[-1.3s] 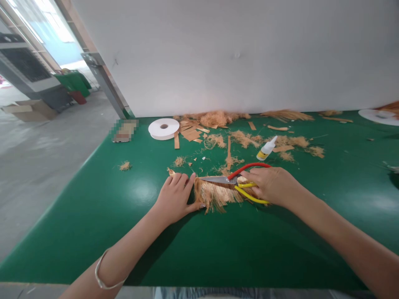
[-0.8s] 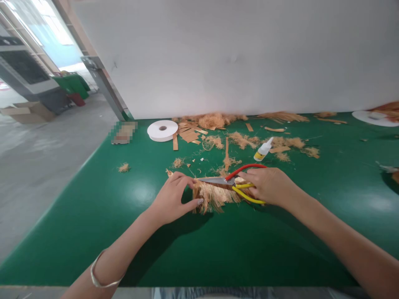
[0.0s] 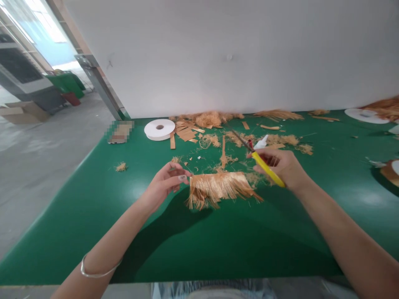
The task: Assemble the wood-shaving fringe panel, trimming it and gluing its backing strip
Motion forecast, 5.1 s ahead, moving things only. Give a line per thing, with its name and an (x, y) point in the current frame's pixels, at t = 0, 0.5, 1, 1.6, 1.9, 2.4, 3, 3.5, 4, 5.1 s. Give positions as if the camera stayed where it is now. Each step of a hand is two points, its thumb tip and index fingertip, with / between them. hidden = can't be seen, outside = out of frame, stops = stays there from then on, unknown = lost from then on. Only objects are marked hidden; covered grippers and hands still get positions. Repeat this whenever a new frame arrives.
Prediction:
red and yellow handled scissors: (257, 157) (289, 68) (272, 138) (249, 164) (236, 175) (230, 183) stops
left hand: (186, 176)/(181, 172) (231, 171)/(231, 147) (182, 160)/(177, 171) (178, 151)/(170, 162) (183, 151)/(175, 162) (184, 152)/(177, 163) (187, 154)/(175, 163) (189, 154)/(177, 162) stops
right hand: (252, 169)/(247, 161) (269, 106)/(269, 97) (259, 146)/(268, 146) (250, 170)/(252, 164) (242, 178)/(245, 175) (234, 185)/(240, 180) stops

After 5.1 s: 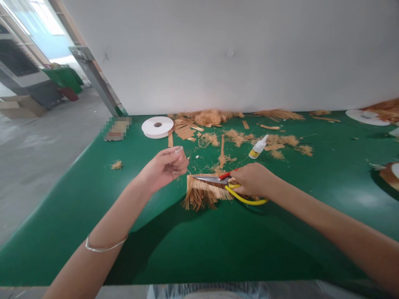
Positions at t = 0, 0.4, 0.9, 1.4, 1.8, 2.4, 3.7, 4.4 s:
red and yellow handled scissors: (229, 184) (231, 183) (234, 159) (196, 129) (198, 132) stops
left hand: (185, 152)/(172, 162) (185, 151)/(172, 162) (174, 128)/(164, 141) (139, 136)/(133, 150) (153, 142)/(149, 153) (211, 133)/(209, 135) (188, 125)/(180, 135) (182, 126)/(174, 136)
right hand: (232, 186)/(239, 182) (236, 185)/(242, 183) (239, 165)/(242, 165) (194, 127)/(196, 127) (212, 97)/(207, 107) (193, 118)/(188, 120) (184, 140)/(173, 131) (187, 132)/(174, 132)

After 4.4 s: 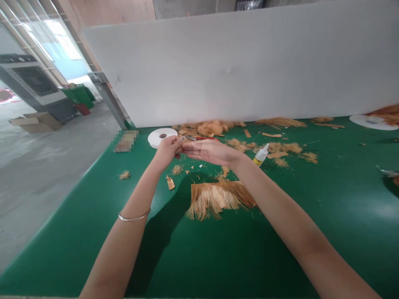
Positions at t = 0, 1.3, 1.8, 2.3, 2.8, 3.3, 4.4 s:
left hand: (187, 138)/(179, 147) (146, 140)/(145, 141) (135, 160)/(132, 162) (153, 162)/(151, 161) (172, 157)/(165, 165) (173, 157)/(162, 168) (172, 159)/(164, 166)
right hand: (191, 144)/(179, 145) (212, 124)/(215, 133) (210, 93)/(208, 104) (217, 112)/(218, 109) (257, 134)/(251, 132) (252, 138)/(252, 138) (255, 139)/(256, 141)

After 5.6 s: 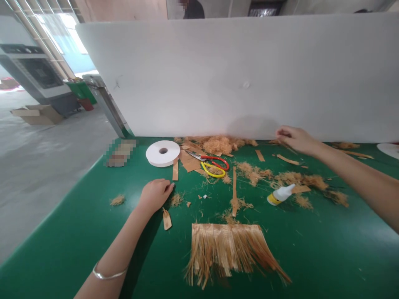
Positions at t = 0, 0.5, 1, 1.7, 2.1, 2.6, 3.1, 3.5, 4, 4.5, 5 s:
wood-shaving fringe panel: (229, 249) (229, 249) (229, 249) (230, 245) (237, 259) stops
long thin pale stick: hidden hidden hidden (302, 240) (326, 222) (272, 182) (236, 156) (227, 176) (226, 179) (237, 185) (235, 186)
small tuft of wood fibres: (230, 218) (230, 218) (230, 218) (232, 217) (249, 206) hidden hidden hidden hidden hidden hidden
left hand: (173, 184)/(167, 193) (172, 184)/(166, 193) (176, 190)/(174, 194) outside/(237, 260) outside/(243, 266) outside/(245, 285) outside/(239, 273) outside/(235, 271) stops
right hand: (277, 138)/(276, 140) (247, 156)/(239, 162) unknown

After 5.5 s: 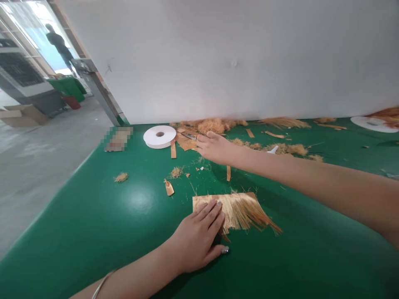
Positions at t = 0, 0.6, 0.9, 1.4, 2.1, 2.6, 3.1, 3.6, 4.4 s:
long thin pale stick: (225, 148) (225, 147) (218, 151) (212, 150) (212, 153) (213, 160) (213, 161) (214, 160) (329, 207)
left hand: (229, 252)/(227, 215) (227, 250)/(227, 215) (226, 250)/(226, 215) (226, 249)/(226, 215) (226, 250)/(226, 214) (227, 248)/(225, 215) (226, 248)/(226, 215) (226, 249)/(227, 214) (226, 244)/(231, 227)
right hand: (204, 153)/(202, 155) (207, 171)/(214, 169) (208, 185)/(215, 183) (205, 181)/(212, 176) (204, 184)/(213, 181) (209, 194)/(208, 193) (205, 188)/(212, 192) (208, 186)/(211, 189) (277, 224)/(273, 230)

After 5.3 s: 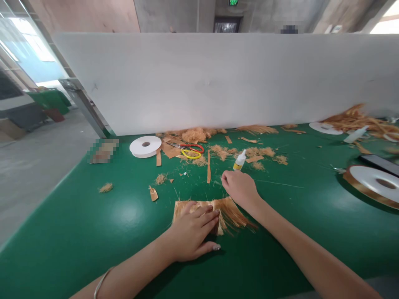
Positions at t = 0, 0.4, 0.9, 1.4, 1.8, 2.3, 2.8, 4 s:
wood-shaving fringe panel: (211, 214) (208, 214) (208, 215) (207, 217) (206, 218) (206, 218) (206, 218) (206, 227)
long thin pale stick: (265, 182) (260, 171) (245, 178) (247, 171) (245, 176) (244, 176) (241, 178) (238, 184)
left hand: (221, 248)/(222, 220) (217, 245)/(220, 220) (236, 253)/(232, 215) (229, 246)/(230, 220) (228, 245)/(230, 222) (228, 244)/(229, 222) (226, 241)/(226, 221) (199, 219)/(198, 213)
right hand: (225, 177)/(227, 183) (228, 179)/(224, 181) (226, 199)/(229, 202) (230, 179)/(232, 185) (224, 199)/(227, 201) (224, 186)/(228, 192) (226, 188)/(230, 192) (212, 194)/(204, 195)

